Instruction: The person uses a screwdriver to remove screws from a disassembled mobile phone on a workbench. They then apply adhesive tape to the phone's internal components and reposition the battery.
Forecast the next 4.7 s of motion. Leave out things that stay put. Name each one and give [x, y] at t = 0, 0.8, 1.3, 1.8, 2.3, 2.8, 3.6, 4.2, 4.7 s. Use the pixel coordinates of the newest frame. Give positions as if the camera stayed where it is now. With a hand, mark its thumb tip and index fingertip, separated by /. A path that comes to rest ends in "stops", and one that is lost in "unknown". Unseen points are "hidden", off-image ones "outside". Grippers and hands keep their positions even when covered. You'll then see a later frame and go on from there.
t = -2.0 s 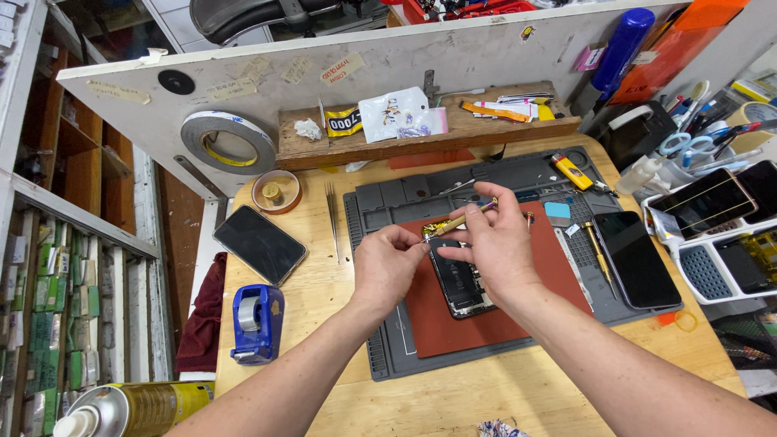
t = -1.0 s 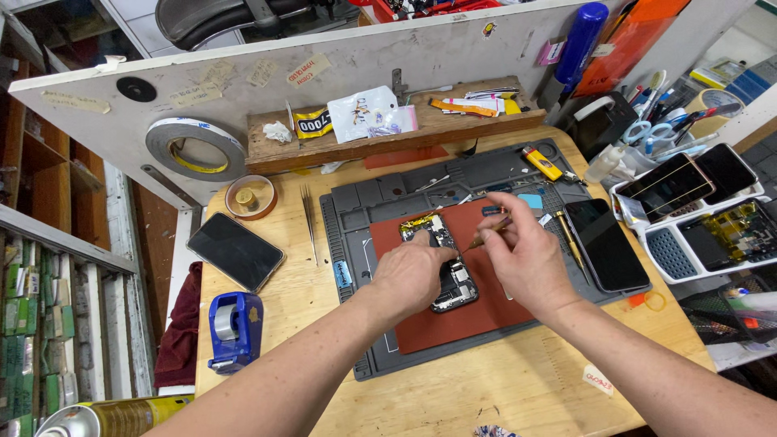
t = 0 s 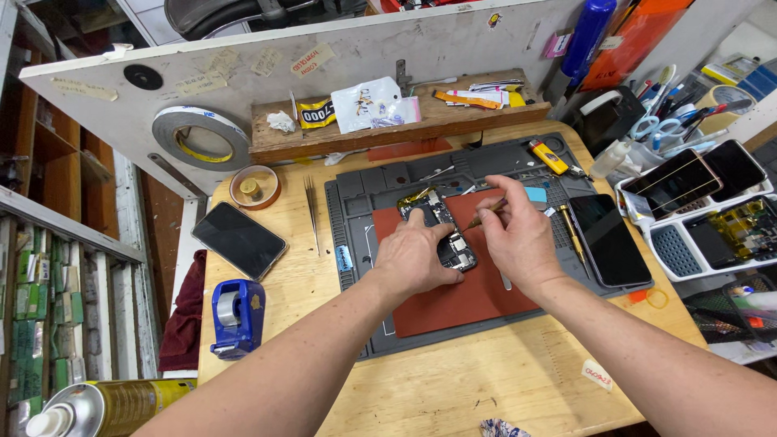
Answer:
gold precision screwdriver: [487, 215] [478, 217] [462, 222] [466, 213] [466, 211] [527, 231] [536, 240] [500, 231] [482, 232]
left hand: [457, 284]/[451, 230] [460, 287]/[451, 229] [458, 288]/[450, 231] [457, 289]/[449, 231] [457, 290]/[450, 231] [460, 288]/[450, 229] [460, 288]/[448, 229] [413, 233]/[404, 232] [427, 243]/[428, 240]
right hand: [484, 212]/[490, 180] [475, 214]/[479, 184] [460, 217]/[457, 191] [458, 217]/[461, 193] [464, 218]/[461, 193] [522, 222]/[528, 182] [544, 216]/[538, 199] [483, 237]/[479, 231] [459, 233]/[460, 237]

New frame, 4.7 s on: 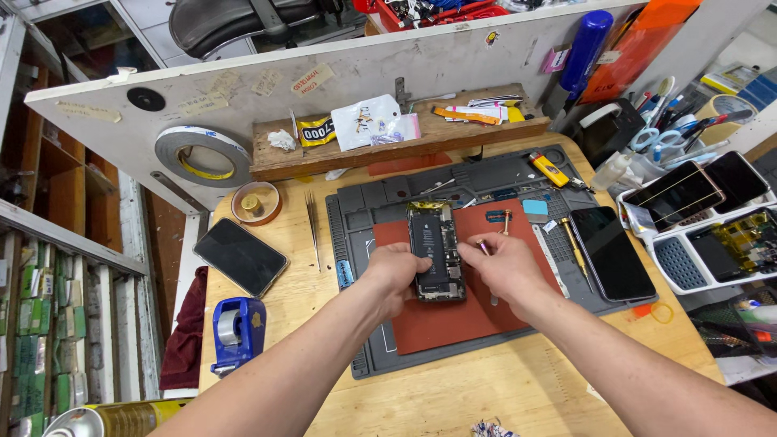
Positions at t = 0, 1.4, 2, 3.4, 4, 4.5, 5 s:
gold precision screwdriver: [484, 248] [464, 223] [467, 225] [455, 219] [467, 221] [471, 215] [469, 224]
black phone battery: [429, 254] [411, 271] [420, 272] [412, 273] [415, 275] [417, 264] [415, 257]
left hand: [430, 259]/[430, 256] [433, 238]/[430, 228] [437, 241]/[432, 231] [428, 231]/[426, 232] [433, 238]/[432, 229] [428, 229]/[432, 223] [416, 224]/[420, 222]
right hand: [461, 249]/[462, 252] [445, 226]/[443, 234] [450, 228]/[448, 238] [438, 224]/[439, 236] [445, 231]/[446, 234] stops

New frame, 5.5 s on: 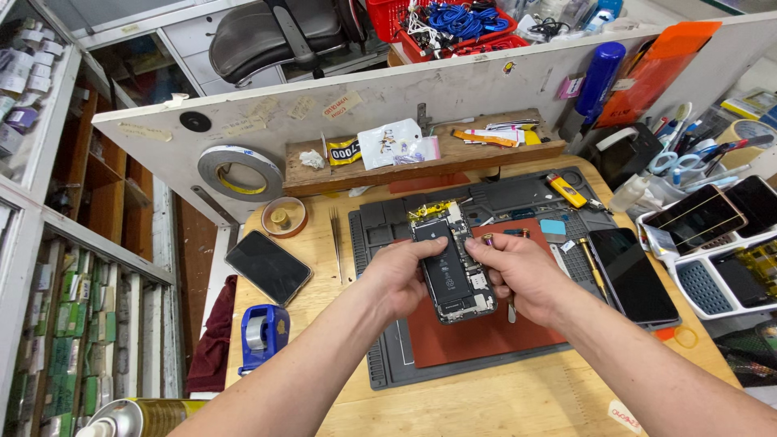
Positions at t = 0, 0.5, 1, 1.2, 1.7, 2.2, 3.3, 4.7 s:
gold precision screwdriver: [489, 243] [555, 281] [543, 263] [546, 266] [554, 276] [563, 288] stops
disassembled phone: [452, 262] [440, 270] [453, 275] [457, 269] [423, 250] [462, 285] [466, 266] [451, 259]
black phone battery: [443, 263] [431, 274] [442, 277] [445, 271] [450, 277] [455, 284] [457, 265] [450, 260]
left hand: [439, 240]/[444, 240] [429, 250]/[433, 250] [431, 253]/[443, 254] [438, 244]/[453, 247] [437, 231]/[455, 237] [458, 247]/[463, 261] [458, 252]/[458, 244] [441, 245]/[444, 242]
right hand: [471, 241]/[475, 257] [527, 250]/[525, 260] [539, 265]/[548, 250] [504, 239]/[495, 241] [461, 251]/[463, 236] [473, 261]/[458, 268] [473, 258]/[462, 237] [469, 257]/[479, 234]

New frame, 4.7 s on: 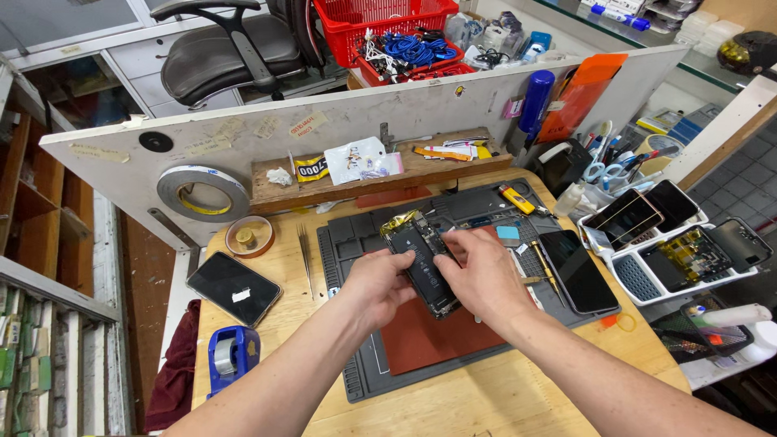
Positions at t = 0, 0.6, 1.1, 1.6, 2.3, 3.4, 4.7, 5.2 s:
disassembled phone: [421, 263] [417, 278] [416, 279] [414, 282] [404, 285] stops
black phone battery: [420, 265] [414, 272] [415, 274] [436, 261] [413, 261] [441, 262] stops
large gray adhesive tape roll: [202, 194] [202, 194] [202, 194] [202, 194] [202, 194] [203, 194] [384, 273] [377, 267]
left hand: [411, 251]/[413, 248] [409, 267]/[411, 268] [407, 277]/[411, 269] [399, 279]/[402, 271] [415, 252]/[419, 252] [232, 170]/[224, 184] [341, 221]/[357, 234] [374, 241]/[387, 257]
right hand: [439, 259]/[445, 238] [421, 295]/[434, 278] [420, 296]/[432, 278] [435, 272]/[439, 269] [423, 294]/[425, 271] [449, 272]/[459, 261] [401, 242]/[388, 242] [407, 236]/[396, 222]

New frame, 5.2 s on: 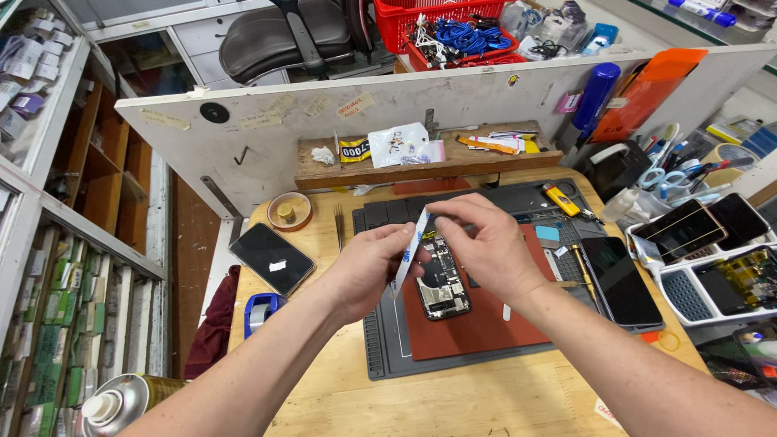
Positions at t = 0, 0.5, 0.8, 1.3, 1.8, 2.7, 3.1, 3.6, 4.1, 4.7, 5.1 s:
large gray adhesive tape roll: [409, 252] [388, 323] [390, 303] [391, 299] [390, 323] [398, 333] [392, 304] [428, 319] [441, 311] stops
left hand: [409, 226]/[421, 244] [388, 266]/[371, 260] [423, 291]/[400, 259] [397, 309]/[389, 255] [415, 321]/[412, 282] [421, 284]/[417, 303] [413, 261]/[410, 272] [427, 277]/[430, 286] [430, 267]/[432, 274] [431, 265]/[432, 272] [433, 261]/[436, 274]
right hand: [443, 225]/[433, 210] [414, 292]/[424, 300] [413, 272]/[424, 280] [412, 252]/[402, 238] [427, 283]/[415, 269] [432, 276]/[423, 260] [430, 245]/[428, 230] [421, 247]/[419, 234] [421, 247]/[414, 232] [420, 255]/[431, 237] [513, 224]/[520, 226]

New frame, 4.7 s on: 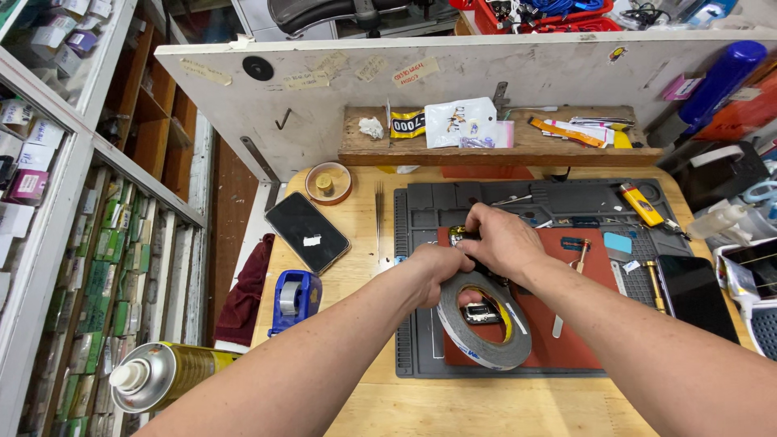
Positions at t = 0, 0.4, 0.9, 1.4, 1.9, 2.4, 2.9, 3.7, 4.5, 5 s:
large gray adhesive tape roll: [483, 319] [480, 315] [475, 313] [475, 313] [471, 313] [476, 304] [468, 309] [494, 326] [500, 305] [498, 306]
dark blue razor blade: [574, 244] [574, 244] [574, 241] [564, 219] [468, 240] [463, 247] [464, 246] hidden [553, 243] [553, 243]
left hand: [470, 260]/[470, 267] [472, 255]/[474, 269] [468, 254]/[470, 268] [462, 254]/[463, 272] [460, 254]/[464, 269] [454, 253]/[460, 266] [454, 256]/[458, 269] [485, 263]/[488, 274] [469, 252]/[481, 261] [471, 254]/[481, 260]
right hand: [460, 247]/[474, 229] [574, 225]/[582, 227] [581, 245]/[583, 229] [565, 232]/[570, 215] [467, 245]/[470, 238] [467, 251]/[467, 247] [467, 252]/[467, 247] [489, 249]/[490, 251] [473, 247]/[473, 241] [469, 246]/[480, 238]

